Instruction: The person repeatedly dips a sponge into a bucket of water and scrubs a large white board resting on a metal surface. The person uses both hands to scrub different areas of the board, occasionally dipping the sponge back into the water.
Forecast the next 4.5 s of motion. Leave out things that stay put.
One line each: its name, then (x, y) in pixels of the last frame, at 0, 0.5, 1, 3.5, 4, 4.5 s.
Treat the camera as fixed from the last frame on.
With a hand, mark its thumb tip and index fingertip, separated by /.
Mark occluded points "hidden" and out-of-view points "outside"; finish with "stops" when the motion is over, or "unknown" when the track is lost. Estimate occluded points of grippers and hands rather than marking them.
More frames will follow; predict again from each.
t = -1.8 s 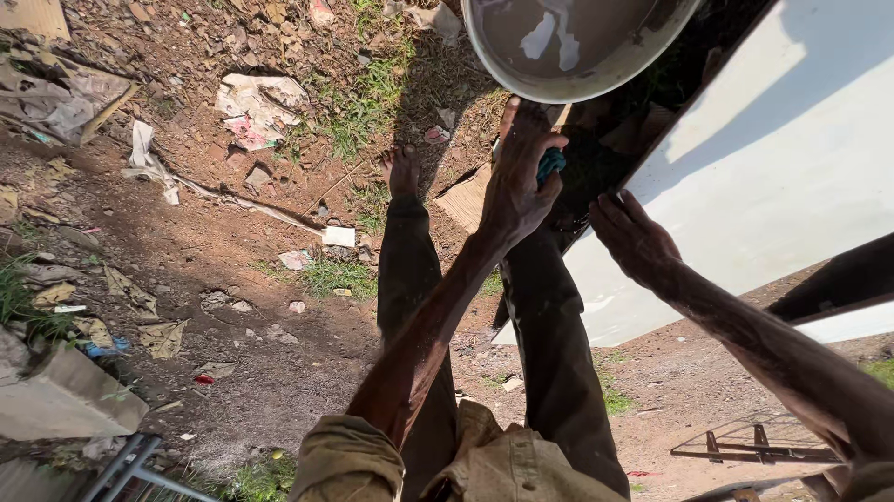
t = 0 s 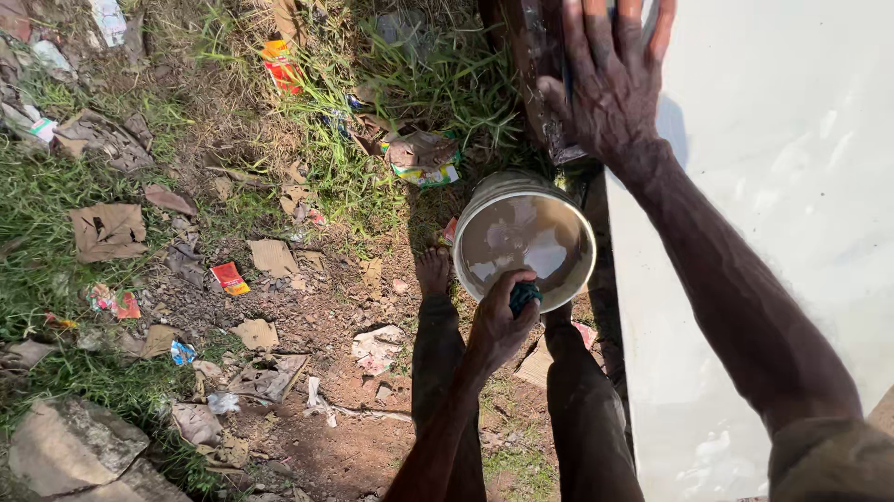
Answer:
teal sponge: (524, 296) (564, 203) (608, 102) (598, 395) (711, 347) (707, 349)
dark gray sanding pad: (594, 63) (573, 227) (555, 387) (603, 400) (618, 418) (617, 449)
right hand: (548, 89)/(579, 27) (526, 232)/(571, 220) (579, 396)/(565, 389) (622, 386)/(608, 413) (640, 414)/(622, 436) (637, 440)/(618, 458)

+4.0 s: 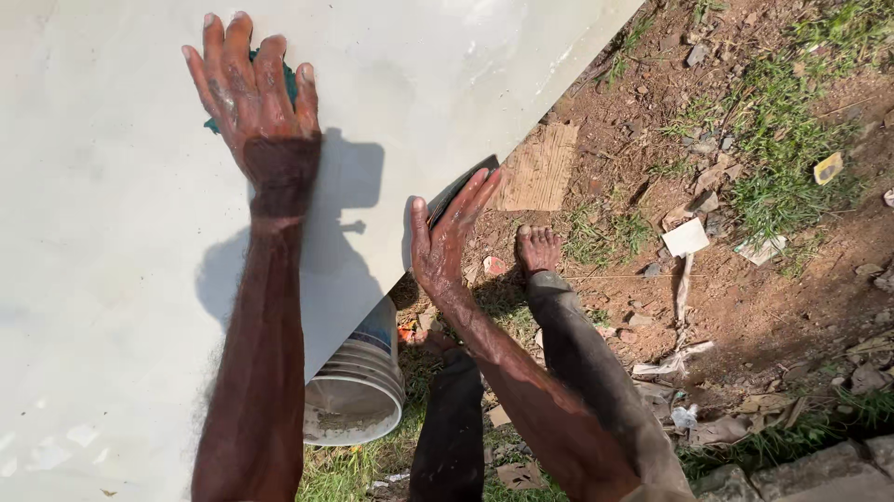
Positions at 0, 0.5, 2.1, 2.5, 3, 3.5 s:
teal sponge: (258, 89) (260, 114) outside outside outside outside
dark gray sanding pad: (461, 190) (584, 49) hidden hidden outside outside
left hand: (295, 77)/(280, 52) (294, 93)/(279, 75) outside outside outside outside
right hand: (438, 144)/(520, 111) (540, 22)/outside outside outside outside outside

